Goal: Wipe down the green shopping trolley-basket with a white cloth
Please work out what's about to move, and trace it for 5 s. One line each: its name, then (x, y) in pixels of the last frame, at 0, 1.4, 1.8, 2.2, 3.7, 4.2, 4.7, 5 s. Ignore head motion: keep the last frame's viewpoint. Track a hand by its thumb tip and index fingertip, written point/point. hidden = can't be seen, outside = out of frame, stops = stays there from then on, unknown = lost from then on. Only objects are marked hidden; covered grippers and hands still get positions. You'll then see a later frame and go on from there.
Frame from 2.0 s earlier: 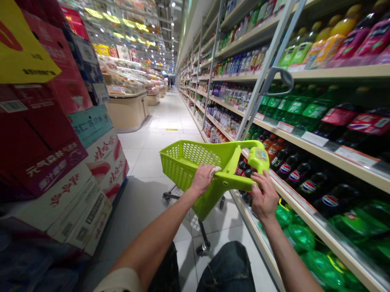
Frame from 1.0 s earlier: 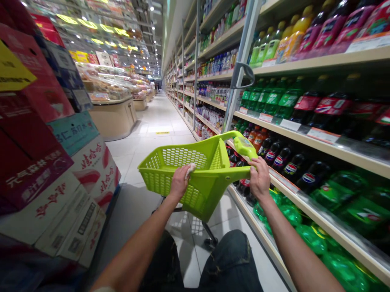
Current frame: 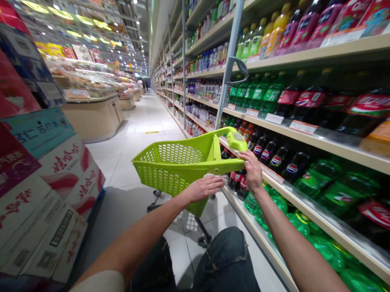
green shopping trolley: (185, 168) (182, 166) (186, 166) (186, 171) (192, 171) stops
white cloth: (211, 177) (212, 157) (198, 162) (165, 167) (143, 180) (151, 182) (166, 174) (178, 179)
left hand: (215, 191)/(222, 190) (208, 164)/(214, 157) (194, 166)/(200, 161) (164, 175)/(170, 166) (144, 188)/(144, 176) (152, 192)/(153, 179) (161, 190)/(169, 178) (175, 190)/(183, 182)
right hand: (247, 162)/(238, 157) (228, 154)/(224, 151) (227, 160)/(224, 157) (216, 167)/(214, 160) (203, 176)/(201, 169) (204, 176)/(203, 169) (203, 175)/(202, 170) (212, 167)/(211, 164)

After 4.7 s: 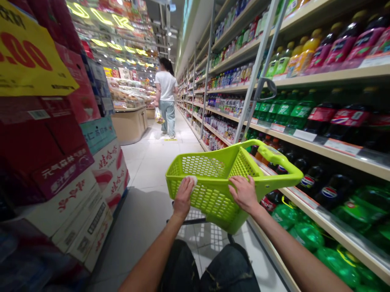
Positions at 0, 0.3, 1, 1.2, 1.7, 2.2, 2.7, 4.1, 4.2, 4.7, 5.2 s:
white cloth: (192, 180) (203, 187) (226, 187) (231, 195) (242, 195) (243, 195) (229, 182) (190, 191) (183, 180) (172, 183) (167, 174)
left hand: (186, 195)/(194, 184) (199, 197)/(208, 190) (223, 199)/(231, 193) (229, 204)/(236, 198) (244, 206)/(249, 200) (245, 208)/(251, 203) (226, 196)/(234, 190) (186, 201)/(193, 195) (180, 194)/(187, 186) (166, 196)/(173, 186) (165, 190)/(168, 178)
right hand: (229, 185)/(227, 180) (239, 179)/(237, 176) (246, 175)/(241, 176) (250, 171)/(244, 172) (258, 170)/(252, 171) (262, 169)/(255, 165) (246, 172)/(243, 171) (228, 183)/(227, 181) (229, 183)/(228, 182) (233, 185)/(231, 184) (234, 185)/(232, 184)

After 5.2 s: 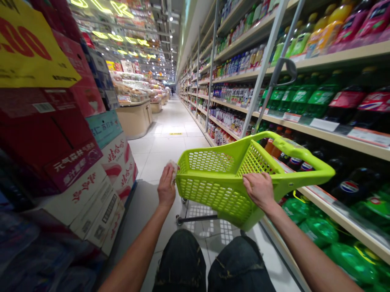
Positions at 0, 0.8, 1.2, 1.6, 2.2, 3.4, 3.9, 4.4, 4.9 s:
white cloth: (173, 168) (216, 173) (210, 172) (214, 172) (247, 173) (213, 173) (203, 173) (182, 188) (183, 191)
left hand: (172, 183)/(174, 171) (208, 181)/(216, 172) (206, 180)/(213, 170) (211, 181)/(220, 171) (243, 181)/(250, 171) (206, 183)/(215, 174) (196, 183)/(204, 173) (175, 196)/(182, 184) (179, 199)/(186, 188)
right hand: (243, 178)/(241, 177) (248, 178)/(247, 175) (262, 174)/(261, 173) (264, 174)/(261, 172) (277, 172)/(274, 168) (245, 177)/(241, 174) (246, 179)/(242, 174) (248, 181)/(246, 176) (248, 182)/(245, 176)

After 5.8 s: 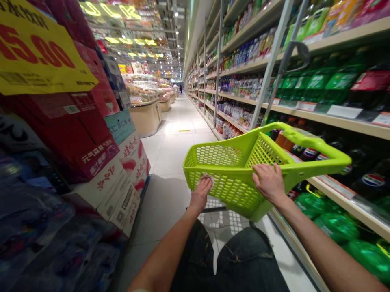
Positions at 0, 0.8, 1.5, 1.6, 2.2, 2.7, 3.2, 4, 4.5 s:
white cloth: (208, 180) (231, 172) (250, 184) (257, 171) (258, 175) (229, 169) (216, 166) (194, 167) (203, 165)
left hand: (205, 188)/(213, 180) (229, 188)/(238, 181) (249, 196)/(257, 190) (252, 188)/(262, 182) (260, 189)/(266, 183) (225, 177)/(232, 171) (211, 175)/(217, 167) (189, 172)/(195, 163) (199, 171)/(205, 165)
right hand: (254, 173)/(252, 167) (258, 173)/(255, 168) (263, 170)/(258, 165) (269, 166)/(263, 161) (273, 163)/(266, 161) (249, 172)/(245, 168) (240, 174)/(237, 168) (242, 176)/(239, 169) (243, 177)/(239, 169)

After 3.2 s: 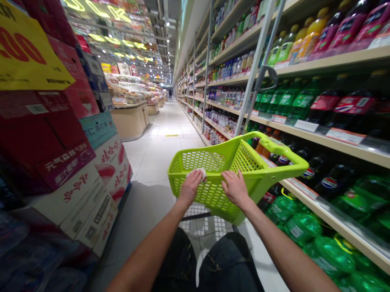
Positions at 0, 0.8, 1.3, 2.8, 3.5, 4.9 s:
green shopping trolley: (222, 174) (225, 176) (225, 176) (223, 171) (217, 169) (211, 170)
white cloth: (200, 173) (178, 175) (188, 173) (200, 185) (185, 180) (198, 184)
left hand: (196, 182)/(202, 174) (174, 180)/(180, 170) (184, 179)/(190, 172) (194, 193)/(202, 185) (182, 184)/(187, 179) (194, 193)/(201, 183)
right hand: (223, 181)/(220, 175) (225, 182)/(222, 176) (225, 183)/(222, 176) (206, 186)/(209, 173) (213, 188)/(211, 177) (225, 186)/(225, 177)

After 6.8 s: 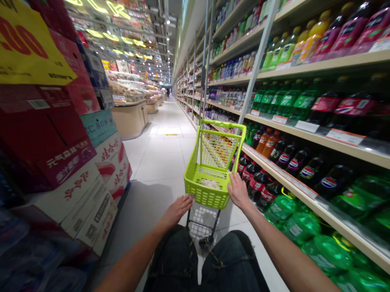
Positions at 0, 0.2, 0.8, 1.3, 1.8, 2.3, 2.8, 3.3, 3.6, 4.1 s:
white cloth: (190, 198) (193, 186) (206, 183) (205, 182) (205, 182) (199, 184) (207, 187) (218, 187) (238, 191) (237, 189)
left hand: (188, 205)/(197, 201) (186, 199)/(194, 193) (209, 190)/(214, 183) (208, 188)/(212, 182) (203, 186)/(208, 178) (194, 191)/(196, 179) (198, 190)/(204, 183) (201, 196)/(209, 185) (205, 197)/(212, 185) (207, 199)/(214, 187)
right hand: (231, 183)/(230, 174) (232, 183)/(230, 174) (232, 183)/(231, 175) (228, 183)/(228, 175) (225, 183)/(224, 175) (205, 189)/(202, 184) (213, 190)/(206, 184) (219, 197)/(211, 188) (237, 199)/(229, 190) (238, 197)/(231, 188)

